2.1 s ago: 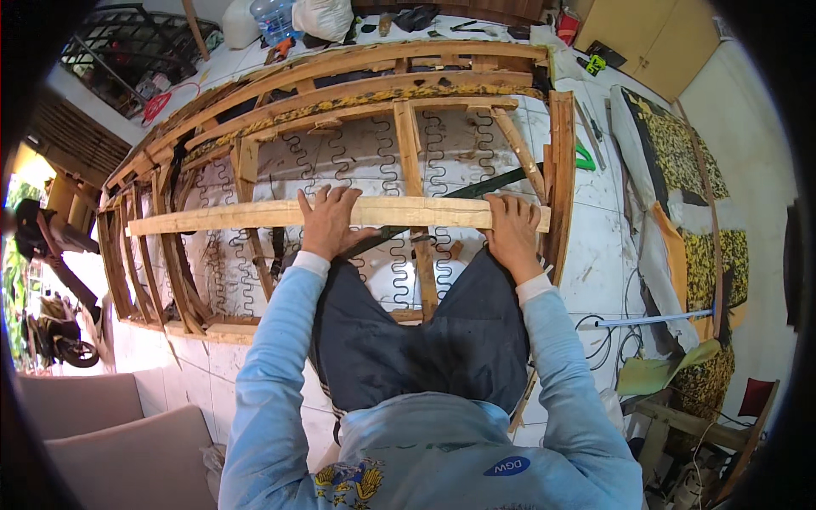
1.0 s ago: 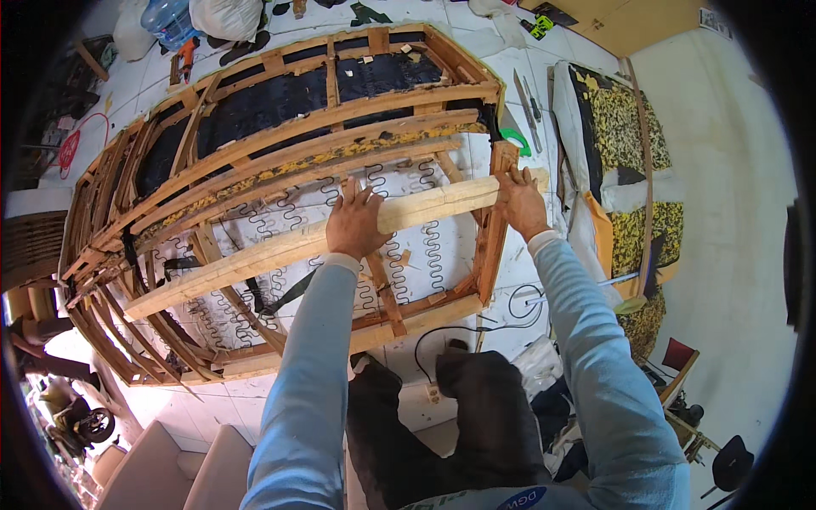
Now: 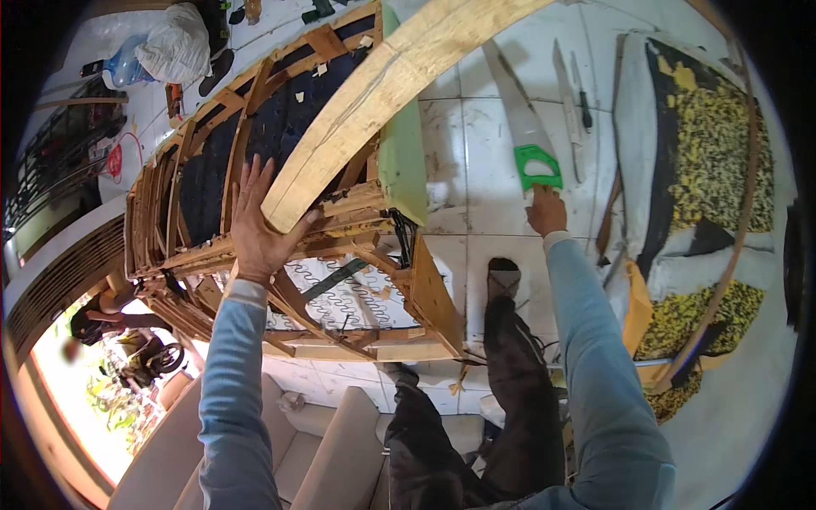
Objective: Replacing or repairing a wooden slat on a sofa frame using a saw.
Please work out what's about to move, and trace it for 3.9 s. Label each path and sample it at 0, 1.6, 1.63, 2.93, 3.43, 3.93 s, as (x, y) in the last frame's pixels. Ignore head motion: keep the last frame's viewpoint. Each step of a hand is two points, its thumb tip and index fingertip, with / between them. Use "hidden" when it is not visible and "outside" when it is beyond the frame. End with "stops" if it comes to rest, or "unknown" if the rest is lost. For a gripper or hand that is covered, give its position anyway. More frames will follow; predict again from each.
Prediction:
long pale wooden slat: (306, 172) (334, 172) (333, 176) (375, 245) (372, 240) (387, 246)
hand saw with green handle: (525, 127) (606, 206) (601, 209) (609, 336) (593, 359) (562, 343)
left hand: (313, 207)/(269, 158) (453, 168)/(408, 100) (454, 168)/(404, 100) (505, 255)/(480, 208) (503, 244)/(465, 199) (506, 235)/(483, 209)
right hand: (532, 203)/(537, 186) (642, 321)/(639, 324) (637, 320)/(635, 323) (598, 428)/(607, 424) (568, 444)/(587, 437) (557, 423)/(598, 399)

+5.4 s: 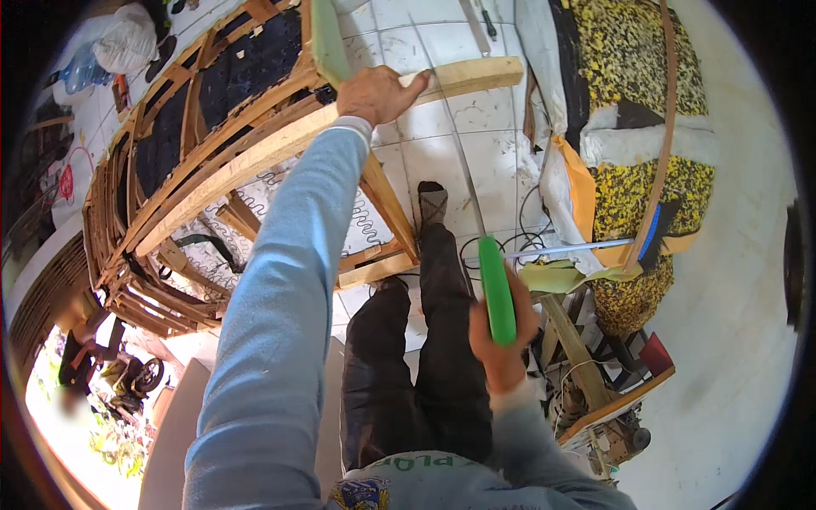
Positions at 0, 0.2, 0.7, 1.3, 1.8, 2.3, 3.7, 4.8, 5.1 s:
long pale wooden slat: (319, 124) (342, 120) (322, 124) (331, 124) (331, 124) (324, 123) (329, 134) (322, 126) (321, 125)
hand saw with green handle: (476, 204) (503, 172) (488, 165) (500, 166) (501, 163) (488, 172) (475, 128) (463, 91) (474, 184)
left hand: (433, 77)/(395, 94) (461, 79)/(422, 90) (449, 81)/(417, 96) (458, 85)/(423, 96) (441, 80)/(408, 101) (438, 75)/(409, 95) (435, 118)/(413, 93) (428, 111)/(405, 78) (437, 107)/(416, 73)
right hand: (488, 289)/(503, 250) (513, 248)/(525, 214) (510, 264)/(516, 223) (518, 260)/(526, 220) (523, 253)/(538, 206) (504, 265)/(518, 218) (497, 224)/(510, 175) (475, 173)/(490, 125) (486, 283)/(507, 232)

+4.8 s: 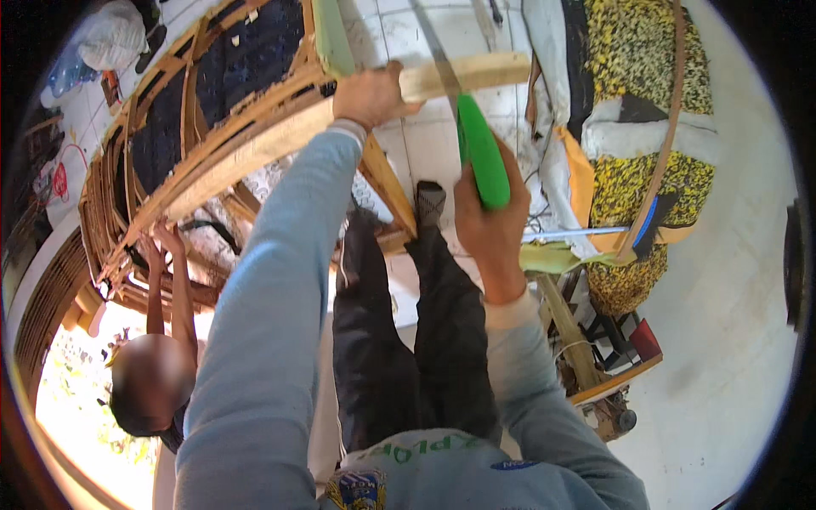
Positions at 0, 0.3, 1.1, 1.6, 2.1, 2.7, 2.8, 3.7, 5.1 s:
hand saw with green handle: (456, 96) (467, 191) (485, 176) (491, 173) (462, 70) (462, 120) (479, 171) (475, 160) (474, 149)
left hand: (419, 102)/(395, 68) (429, 98)/(406, 63) (411, 82)/(389, 54) (428, 90)/(403, 58) (426, 85)/(400, 56) (426, 87)/(402, 60) (426, 89)/(401, 62) (417, 93)/(394, 65) (418, 91)/(393, 67)
right hand: (468, 178)/(483, 131) (478, 283)/(498, 239) (508, 273)/(524, 226) (512, 278)/(532, 221) (493, 178)/(499, 120) (492, 226)/(502, 159) (506, 277)/(520, 209) (501, 242)/(511, 180) (503, 228)/(509, 166)

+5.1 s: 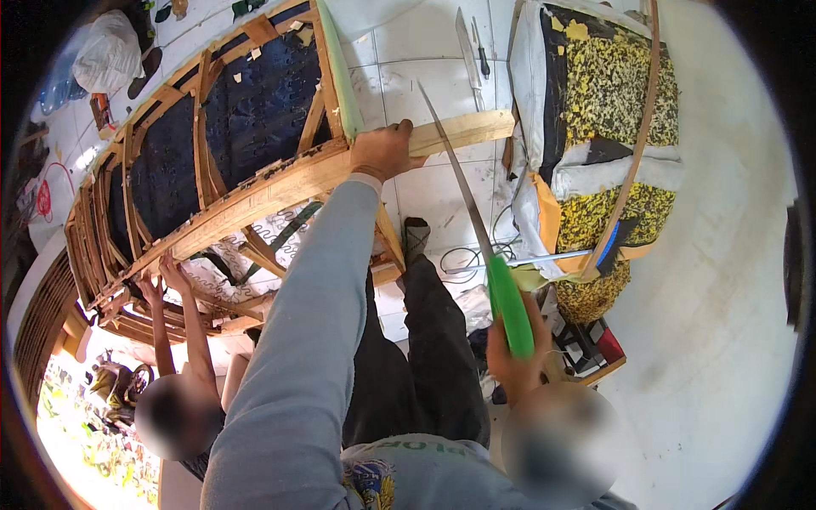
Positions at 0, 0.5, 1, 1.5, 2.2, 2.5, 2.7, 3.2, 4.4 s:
long pale wooden slat: (319, 173) (317, 173) (319, 174) (320, 172) (342, 161) (319, 172) (343, 160) (341, 163) (320, 172)
hand saw with green handle: (482, 236) (489, 252) (488, 252) (492, 257) (462, 91) (483, 246) (464, 88) (463, 93) (487, 243)
left hand: (425, 154)/(405, 130) (427, 158)/(407, 131) (425, 157)/(404, 131) (423, 159)/(403, 130) (444, 151)/(424, 123) (425, 155)/(404, 130) (443, 148)/(425, 122) (447, 152)/(428, 125) (423, 157)/(402, 131)
right hand: (499, 292)/(506, 251) (508, 312)/(516, 270) (505, 316)/(514, 277) (507, 313)/(511, 287) (474, 156)/(479, 129) (497, 312)/(505, 272) (480, 159)/(484, 131) (478, 151)/(484, 124) (505, 300)/(507, 263)

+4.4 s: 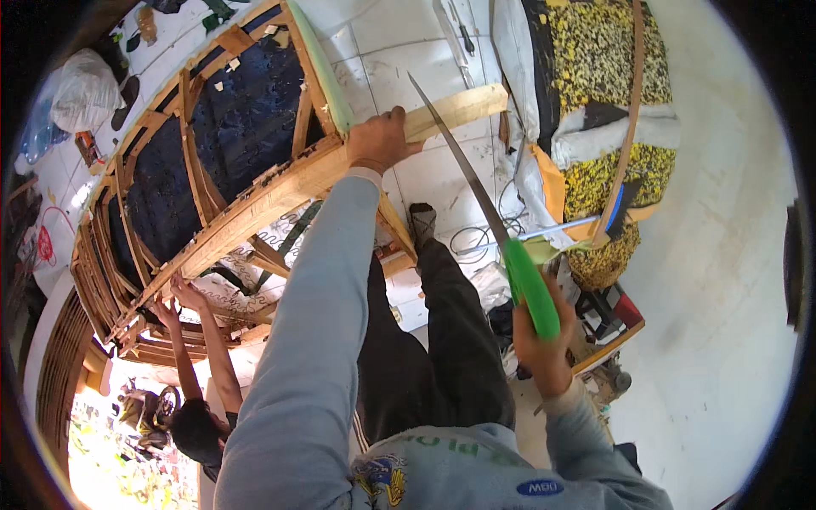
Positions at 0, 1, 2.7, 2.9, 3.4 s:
long pale wooden slat: (319, 173) (315, 168) (313, 170) (325, 157) (312, 162)
hand saw with green handle: (496, 223) (476, 167) (503, 251) (615, 275) (568, 257)
left hand: (420, 144)/(395, 122) (426, 142)/(399, 118) (423, 135)/(397, 110) (425, 134)/(399, 107) (294, 206)/(272, 180)
right hand: (520, 277)/(518, 240) (501, 223)/(502, 190) (531, 293)/(532, 263) (600, 408)/(608, 388) (577, 335)/(575, 332)

